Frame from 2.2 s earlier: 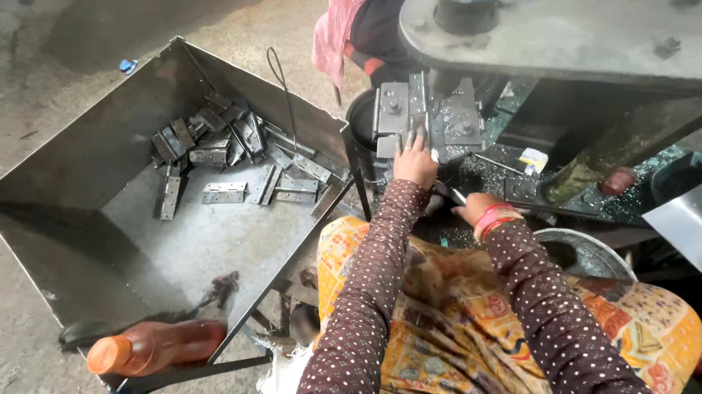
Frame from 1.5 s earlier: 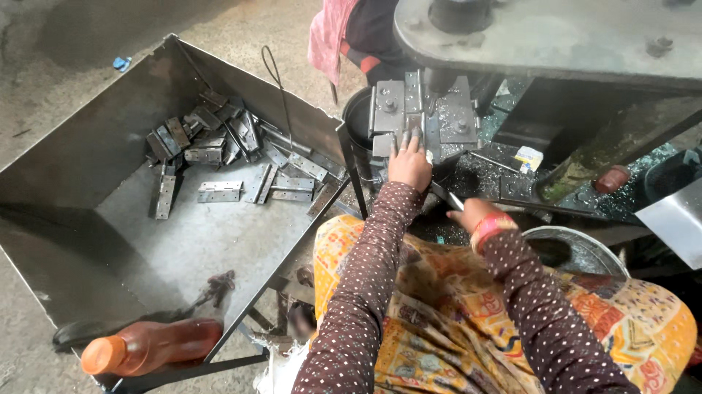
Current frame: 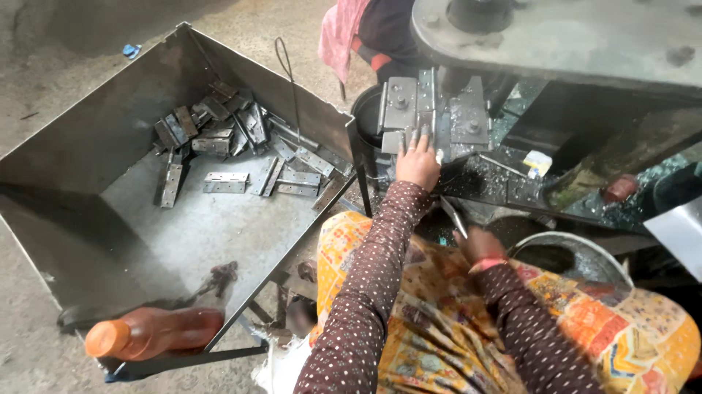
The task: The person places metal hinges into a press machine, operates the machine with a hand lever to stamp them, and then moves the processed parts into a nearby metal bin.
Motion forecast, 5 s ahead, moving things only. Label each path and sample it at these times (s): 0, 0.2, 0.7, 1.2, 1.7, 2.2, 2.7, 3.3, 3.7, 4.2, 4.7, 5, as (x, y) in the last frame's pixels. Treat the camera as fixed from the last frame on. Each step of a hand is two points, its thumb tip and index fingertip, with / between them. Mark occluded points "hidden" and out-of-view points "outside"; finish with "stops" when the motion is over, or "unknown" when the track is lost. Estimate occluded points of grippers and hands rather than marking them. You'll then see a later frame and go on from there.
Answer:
steel press lever handle: (455, 219) (457, 201) (458, 205) (454, 218) (453, 204) (454, 192) (457, 203) (461, 208) (461, 208) (461, 208) (455, 222) (457, 197)
grey steel hinge: (428, 90) (428, 90) (427, 74) hidden hidden hidden hidden hidden hidden hidden hidden hidden
dark steel hinge: (431, 129) (431, 125) (428, 112) (430, 114) (428, 103) (429, 94) (431, 93) (406, 149) (417, 140) (430, 139) (430, 130) (429, 117)
left hand: (430, 158)/(429, 146) (429, 152)/(428, 139) (431, 143)/(427, 131) (428, 146)/(426, 139) (430, 137)/(427, 133) (427, 128)/(426, 121) (427, 124)/(429, 116) (428, 168)/(428, 160) (417, 157)/(415, 146) (440, 166)/(428, 148) (429, 160)/(426, 145) (429, 146)/(426, 135)
right hand: (455, 233)/(468, 240) (454, 220)/(470, 221) (457, 221)/(474, 224) (454, 232)/(471, 240) (453, 219)/(470, 225) (454, 210)/(472, 216) (457, 214)/(476, 223) (479, 189)/(493, 189) (478, 188)/(489, 189) (474, 191)/(485, 194) (453, 241)/(470, 239) (458, 219)/(476, 217)

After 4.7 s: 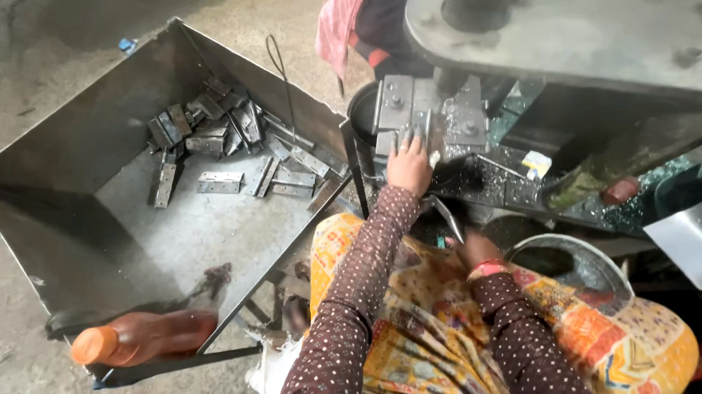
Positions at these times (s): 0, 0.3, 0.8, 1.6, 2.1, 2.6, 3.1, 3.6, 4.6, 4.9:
steel press lever handle: (451, 221) (453, 197) (453, 204) (454, 203) (467, 213) (478, 211) hidden hidden hidden hidden
long looped wire hook: (285, 83) (285, 83) (285, 83) (285, 83) (285, 83) (285, 83) (285, 83) (262, 127) (224, 198) (206, 141)
dark steel hinge: (427, 129) (426, 116) (427, 107) (427, 98) (435, 105) stops
left hand: (425, 160)/(422, 145) (425, 145)/(422, 134) (426, 139)/(426, 123) (424, 131)/(424, 123) (420, 156)/(423, 142) (327, 183)/(324, 176) (302, 169)/(288, 164) (292, 50)/(287, 40) (253, 224)/(225, 215) (230, 170)/(208, 158)
right hand: (448, 240)/(466, 239) (453, 219)/(472, 216) (453, 225)/(468, 225) (454, 224)/(472, 225) (468, 231)/(488, 232) (349, 151)/(349, 123) (338, 131)/(332, 105) (346, 129)/(335, 104) (327, 120)/(328, 97) (331, 124)/(331, 104)

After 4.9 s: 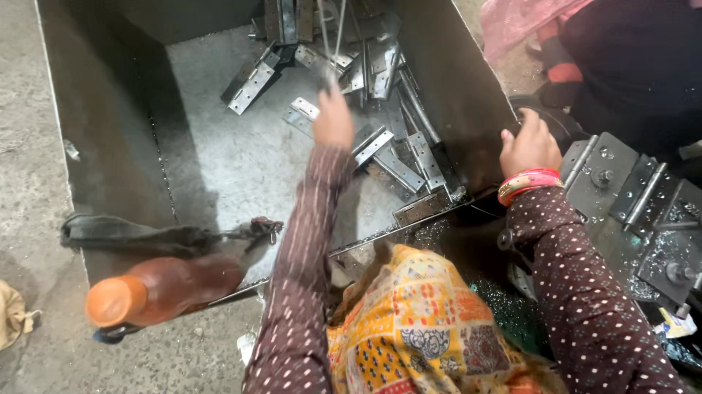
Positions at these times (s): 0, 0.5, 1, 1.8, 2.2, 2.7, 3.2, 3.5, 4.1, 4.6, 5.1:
long looped wire hook: (332, 49) (356, 21) (353, 112) (323, 30) (313, 68) (308, 148) (351, 106) (372, 70) (312, 68) (251, 66) (257, 130)
silver steel hinge: (249, 86) (249, 86) (249, 86) (249, 86) (249, 86) (249, 86) (249, 86) (249, 86) (249, 86) (249, 86) (189, 138)
left hand: (339, 103)/(324, 73) (354, 48)/(346, 46) (338, 182)/(339, 173) (329, 63)/(328, 50) (315, 97)/(315, 95) (305, 205)/(302, 188) (341, 176)/(339, 145) (373, 104)/(371, 102) (306, 245)/(306, 219) (263, 126)/(247, 99) (267, 181)/(257, 157)
right hand: (503, 133)/(525, 110) (504, 142)/(520, 120) (505, 137)/(523, 115) (501, 149)/(516, 127) (503, 146)/(519, 125) (504, 146)/(521, 123) (506, 146)/(524, 124) (505, 147)/(524, 125) (507, 141)/(527, 124) (511, 139)/(534, 125) (511, 136)/(534, 121)

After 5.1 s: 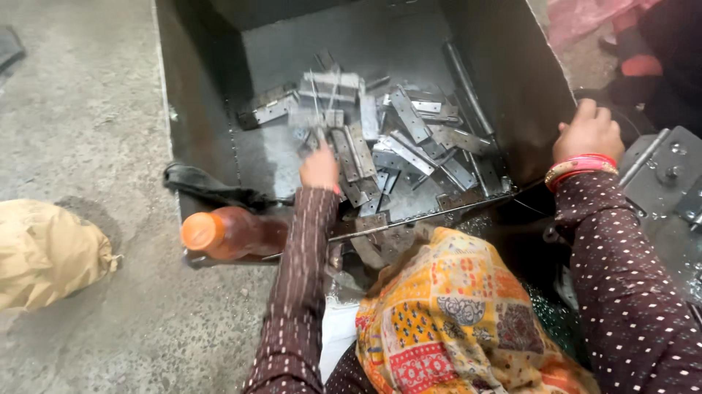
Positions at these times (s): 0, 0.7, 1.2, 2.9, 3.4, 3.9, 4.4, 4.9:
steel press lever handle: hidden hidden outside hidden (627, 318) (607, 312) (598, 305) (605, 309)
long looped wire hook: (322, 109) (310, 144) (512, 114) hidden hidden (585, 75) stops
rusty brown steel hinge: hidden hidden hidden hidden (365, 198) (657, 213) (647, 254) (650, 246)
left hand: (324, 157)/(318, 135) (327, 220)/(319, 193) (484, 188)/(484, 146) (439, 228)/(434, 197) (363, 211)/(371, 199) (600, 209)/(667, 188) (621, 284)/(616, 253) (626, 279)/(624, 254)
right hand: (561, 129)/(585, 114) (552, 135)/(603, 98) outside/(557, 372) unknown

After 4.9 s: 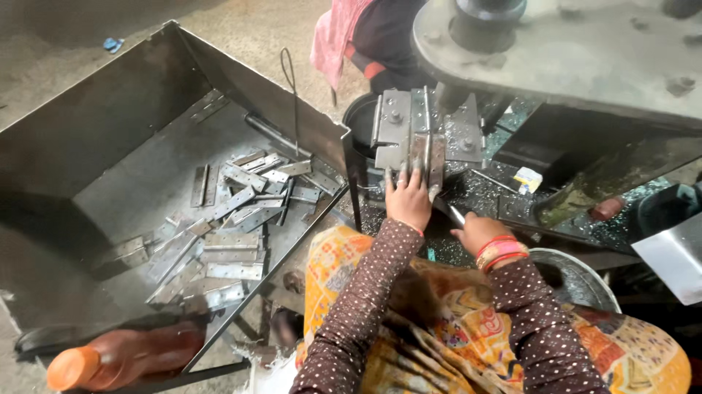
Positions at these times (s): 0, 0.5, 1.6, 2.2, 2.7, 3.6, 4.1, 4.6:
steel press lever handle: (453, 214) (451, 214) (452, 235) (450, 235) (457, 219) stops
rusty brown steel hinge: (427, 160) (426, 154) (429, 130) (429, 121) (429, 112) (435, 179) (429, 158) (437, 162)
left hand: (431, 188)/(423, 174) (427, 176)/(423, 167) (430, 159)/(425, 152) (430, 148)/(428, 139) (426, 141)/(426, 135) (428, 189)/(425, 177) (430, 170)/(435, 152) (441, 186)/(430, 168)
right hand: (454, 232)/(471, 227) (452, 230)/(470, 227) (454, 253)/(469, 255) (452, 250)/(468, 254) (458, 242)/(475, 243) (479, 208)/(487, 210) (474, 209)/(484, 213) (465, 214)/(478, 217)

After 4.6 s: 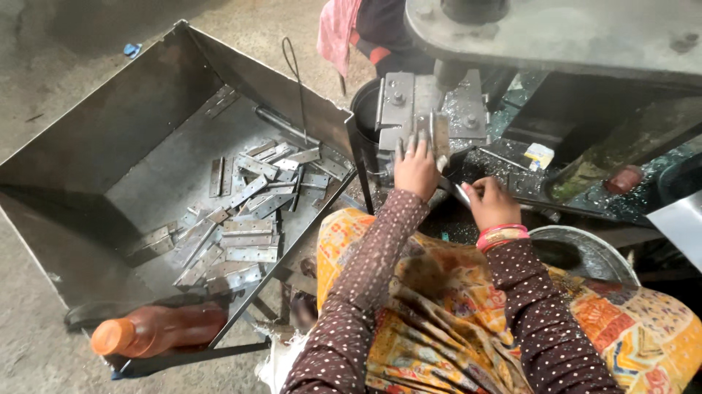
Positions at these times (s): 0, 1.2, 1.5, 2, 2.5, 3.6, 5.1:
steel press lever handle: (460, 193) (455, 202) (457, 185) (456, 197) (456, 208) (468, 192) (467, 198)
rusty brown steel hinge: (432, 136) (427, 104) (426, 103) (427, 91) (425, 80) (430, 93) (430, 93)
brownish steel hinge: hidden hidden hidden hidden hidden (245, 226) (286, 218)
left hand: (439, 159)/(427, 143) (429, 132)/(423, 122) (425, 136)/(422, 127) (426, 127)/(424, 117) (425, 118)/(424, 112) (278, 241)/(264, 221) (293, 224)/(298, 208)
right hand: (464, 186)/(478, 188) (459, 220)/(476, 228) (459, 201)/(477, 205) (458, 213)/(476, 218) (456, 224)/(473, 232) (482, 199)/(501, 205) (468, 208)/(485, 207)

